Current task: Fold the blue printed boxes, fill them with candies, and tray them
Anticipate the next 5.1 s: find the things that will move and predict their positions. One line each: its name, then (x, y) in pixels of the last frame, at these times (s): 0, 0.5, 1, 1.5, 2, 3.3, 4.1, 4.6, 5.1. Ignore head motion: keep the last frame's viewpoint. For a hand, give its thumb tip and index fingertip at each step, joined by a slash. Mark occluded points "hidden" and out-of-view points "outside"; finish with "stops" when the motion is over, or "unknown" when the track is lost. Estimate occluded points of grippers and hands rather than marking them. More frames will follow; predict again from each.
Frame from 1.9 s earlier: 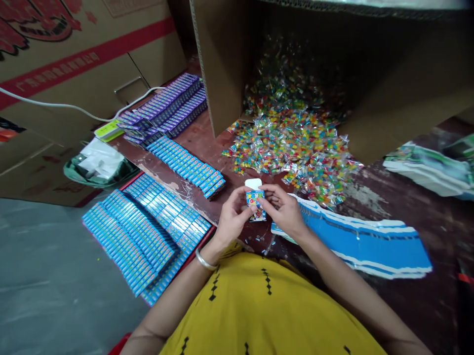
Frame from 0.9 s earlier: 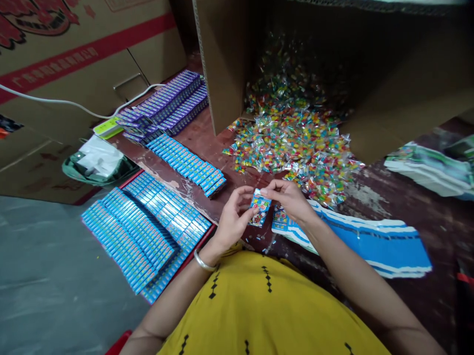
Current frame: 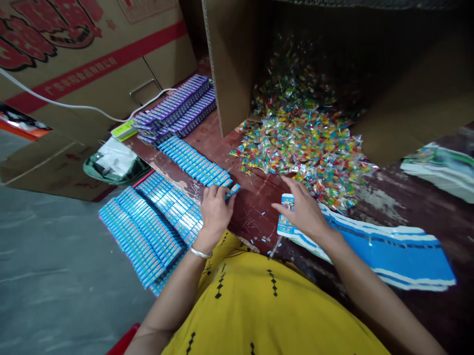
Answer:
small blue printed box: (287, 214) (287, 214) (290, 212) (274, 205) (269, 206) (282, 254) (279, 212) (274, 207) (262, 194)
left hand: (235, 195)/(231, 193) (282, 228)/(272, 207) (291, 230)/(280, 205) (280, 212)/(284, 199) (268, 209)/(269, 203) (280, 244)/(270, 223) (280, 210)/(280, 191) (271, 199)/(261, 195) (264, 203)/(260, 200)
right hand: (274, 205)/(280, 177) (295, 194)/(291, 194) (293, 192)/(295, 194) (284, 208)/(280, 195) (276, 204)/(279, 207) (286, 227)/(292, 226) (285, 193)/(288, 199) (285, 173)/(283, 170) (292, 151)/(291, 154)

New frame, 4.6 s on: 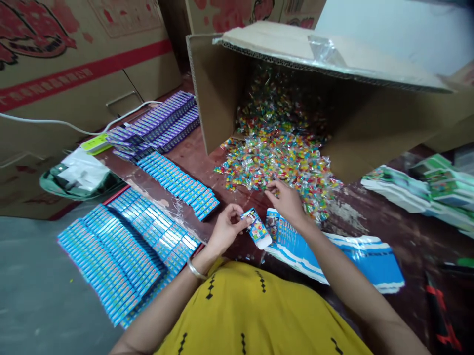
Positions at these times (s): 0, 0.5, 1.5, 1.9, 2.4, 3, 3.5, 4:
small blue printed box: (256, 228) (245, 215) (255, 212) (256, 229) (256, 232) (260, 233) (249, 229) (221, 216)
left hand: (253, 220)/(244, 215) (247, 224)/(244, 220) (259, 222)/(246, 198) (260, 230)/(254, 217) (257, 234)/(251, 218) (260, 234)/(260, 214) (251, 225)/(248, 214) (223, 220)/(223, 216)
right hand: (266, 193)/(264, 190) (271, 175)/(271, 177) (263, 213)/(263, 197) (261, 218)/(262, 217) (256, 219)/(260, 217) (261, 216)/(263, 220) (250, 244)/(247, 213) (242, 230)/(244, 201)

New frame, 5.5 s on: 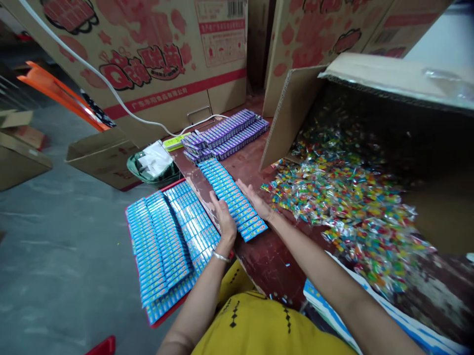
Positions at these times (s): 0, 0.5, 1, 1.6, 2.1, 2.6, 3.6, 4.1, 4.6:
small blue printed box: hidden hidden hidden (316, 278) (316, 278) (316, 278) (332, 281) (320, 278) (312, 264)
left hand: (219, 202)/(210, 193) (206, 182)/(200, 174) unknown
right hand: (250, 184)/(237, 179) (235, 167)/(223, 166) (238, 166)/(227, 164) (283, 218)/(276, 198) (311, 231)/(303, 210) (344, 255)/(337, 254) (344, 294)/(337, 274) (343, 300)/(336, 293) (334, 267)/(326, 257)

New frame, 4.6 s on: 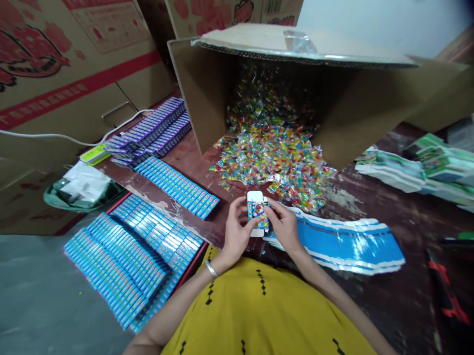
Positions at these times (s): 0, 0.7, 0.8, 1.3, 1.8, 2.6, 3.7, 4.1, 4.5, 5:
small blue printed box: (257, 214) (260, 225) (260, 224) (260, 228) (259, 227) (263, 217) (266, 210) (262, 214) (261, 220) (259, 221)
left hand: (261, 217)/(250, 201) (260, 222)/(259, 211) (258, 220)/(255, 210) (259, 220)/(251, 209) (258, 223)/(254, 208) (251, 211)/(243, 207) (264, 218)/(262, 208) (266, 219)/(259, 204) (263, 220)/(252, 205) (260, 223)/(255, 200)
right hand: (266, 208)/(263, 204) (265, 210)/(264, 213) (264, 209)/(265, 208) (261, 212)/(264, 213) (260, 207)/(265, 211) (307, 190)/(303, 190) (271, 196)/(268, 198) (267, 206)/(264, 202) (263, 204)/(267, 202) (260, 202)/(265, 207)

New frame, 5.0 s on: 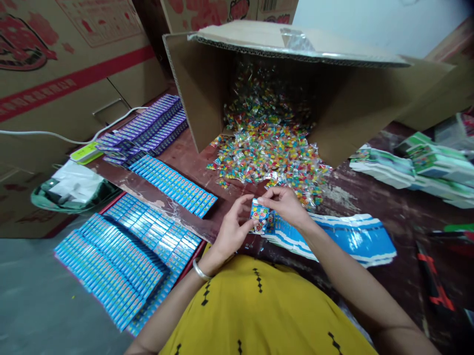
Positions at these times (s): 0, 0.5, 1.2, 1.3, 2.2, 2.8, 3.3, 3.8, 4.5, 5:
small blue printed box: (259, 217) (246, 215) (214, 204) (212, 209) stops
small blue printed box: hidden hidden (267, 218) (267, 218) (263, 207) (255, 212) (259, 216) (259, 223) (250, 220) (226, 223)
left hand: (259, 220)/(254, 198) (249, 214)/(243, 204) (226, 211)/(217, 202) (244, 218)/(233, 206) (271, 218)/(264, 198) (256, 211)/(257, 206) (259, 216)/(255, 201) (258, 218)/(248, 205) (250, 215)/(248, 202) (219, 221)/(213, 210)
right hand: (259, 200)/(263, 204) (251, 230)/(247, 198) (277, 203)/(277, 188) (282, 197)/(278, 194) (270, 199)/(265, 198) (263, 210)/(267, 209) (263, 207)/(262, 200) (258, 204)/(264, 204) (254, 220)/(252, 206) (231, 196)/(231, 187)

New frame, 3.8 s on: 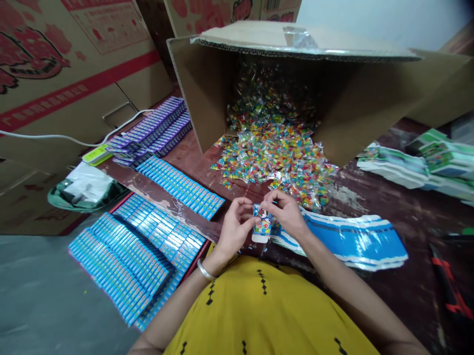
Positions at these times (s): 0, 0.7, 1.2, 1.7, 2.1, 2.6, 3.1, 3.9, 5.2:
small blue printed box: (261, 223) (253, 220) (230, 223) (218, 209) (242, 206) (246, 204) (254, 213) (252, 216) (223, 207)
clear-wrapped colorful candy: hidden hidden (229, 184) (235, 176) (244, 190) hidden hidden hidden hidden
left hand: (261, 218)/(251, 204) (253, 215)/(251, 202) (222, 221)/(216, 210) (218, 218)/(215, 212) (240, 217)/(238, 210) (249, 215)/(239, 199) (255, 219)/(247, 203) (252, 221)/(246, 198) (246, 221)/(234, 211)
right hand: (261, 204)/(267, 204) (256, 220)/(255, 206) (234, 196)/(234, 187) (238, 179)/(236, 178) (251, 191)/(243, 194) (248, 195)/(246, 194) (254, 202)/(254, 200) (252, 200)/(256, 205) (285, 198)/(280, 198)

